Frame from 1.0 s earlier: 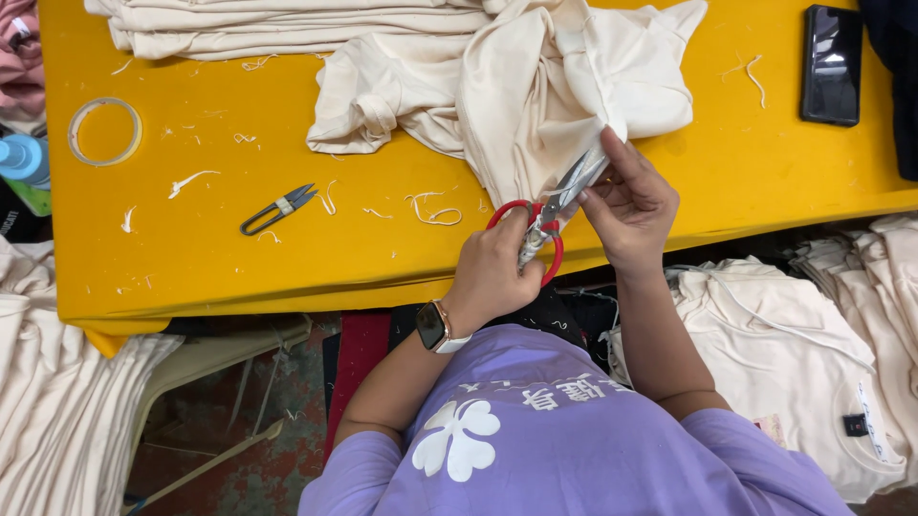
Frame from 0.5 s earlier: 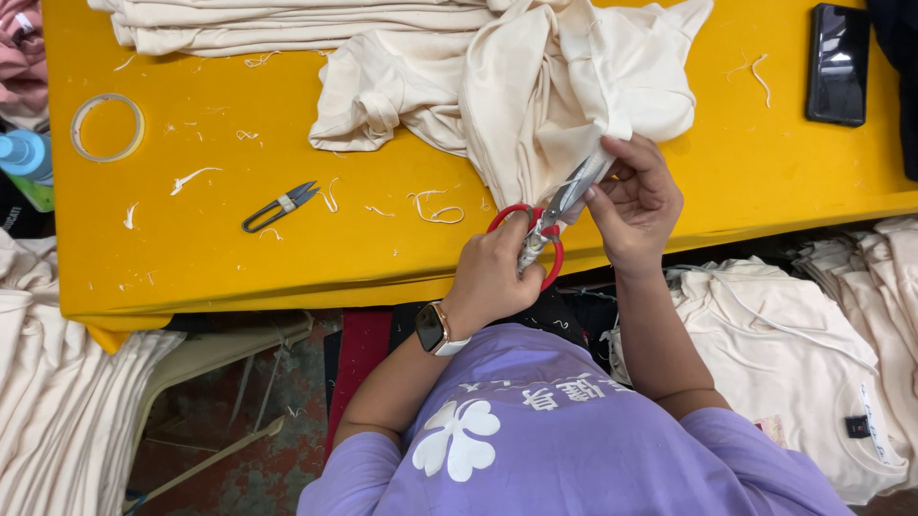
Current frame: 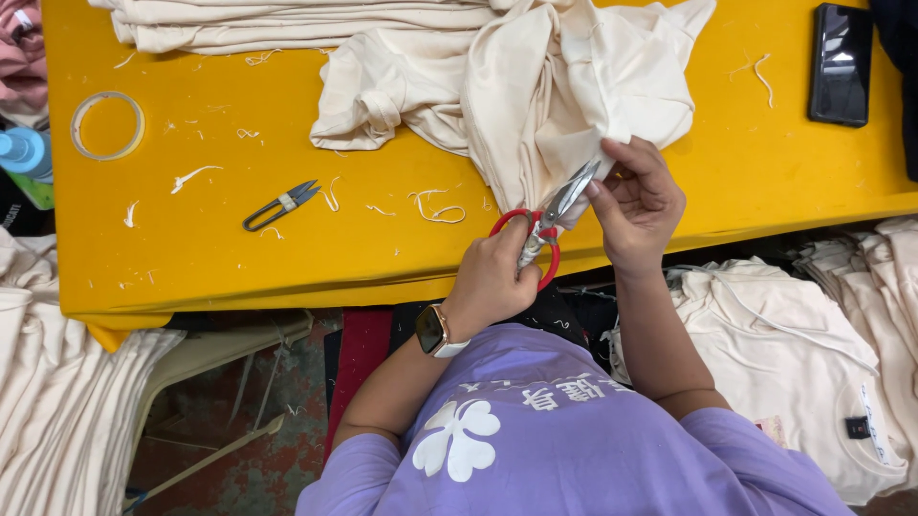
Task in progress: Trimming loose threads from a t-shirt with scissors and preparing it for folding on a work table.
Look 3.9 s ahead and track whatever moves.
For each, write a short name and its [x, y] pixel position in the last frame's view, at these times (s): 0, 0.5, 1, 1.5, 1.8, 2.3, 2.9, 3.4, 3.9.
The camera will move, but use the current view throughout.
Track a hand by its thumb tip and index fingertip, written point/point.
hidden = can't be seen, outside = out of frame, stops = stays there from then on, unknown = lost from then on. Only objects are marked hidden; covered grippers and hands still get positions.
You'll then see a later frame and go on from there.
red-handled scissors: [548, 225] [547, 224] [552, 219] [555, 216] [550, 222] [555, 218] [552, 218] [398, 164] [255, 191]
left hand: [529, 267]/[532, 236] [529, 265]/[535, 240] [532, 261]/[537, 232] [535, 261]/[539, 230] [534, 262]/[539, 236] [534, 261]/[540, 227] [533, 262]/[539, 233] [400, 204]/[388, 179] [428, 201]/[409, 196]
right hand: [593, 184]/[617, 144] [591, 191]/[616, 148] [587, 189]/[620, 138] [586, 191]/[619, 138] [596, 188]/[619, 150] [590, 195]/[624, 143] [583, 191]/[622, 132] [600, 193]/[629, 143] [673, 143]/[650, 146]

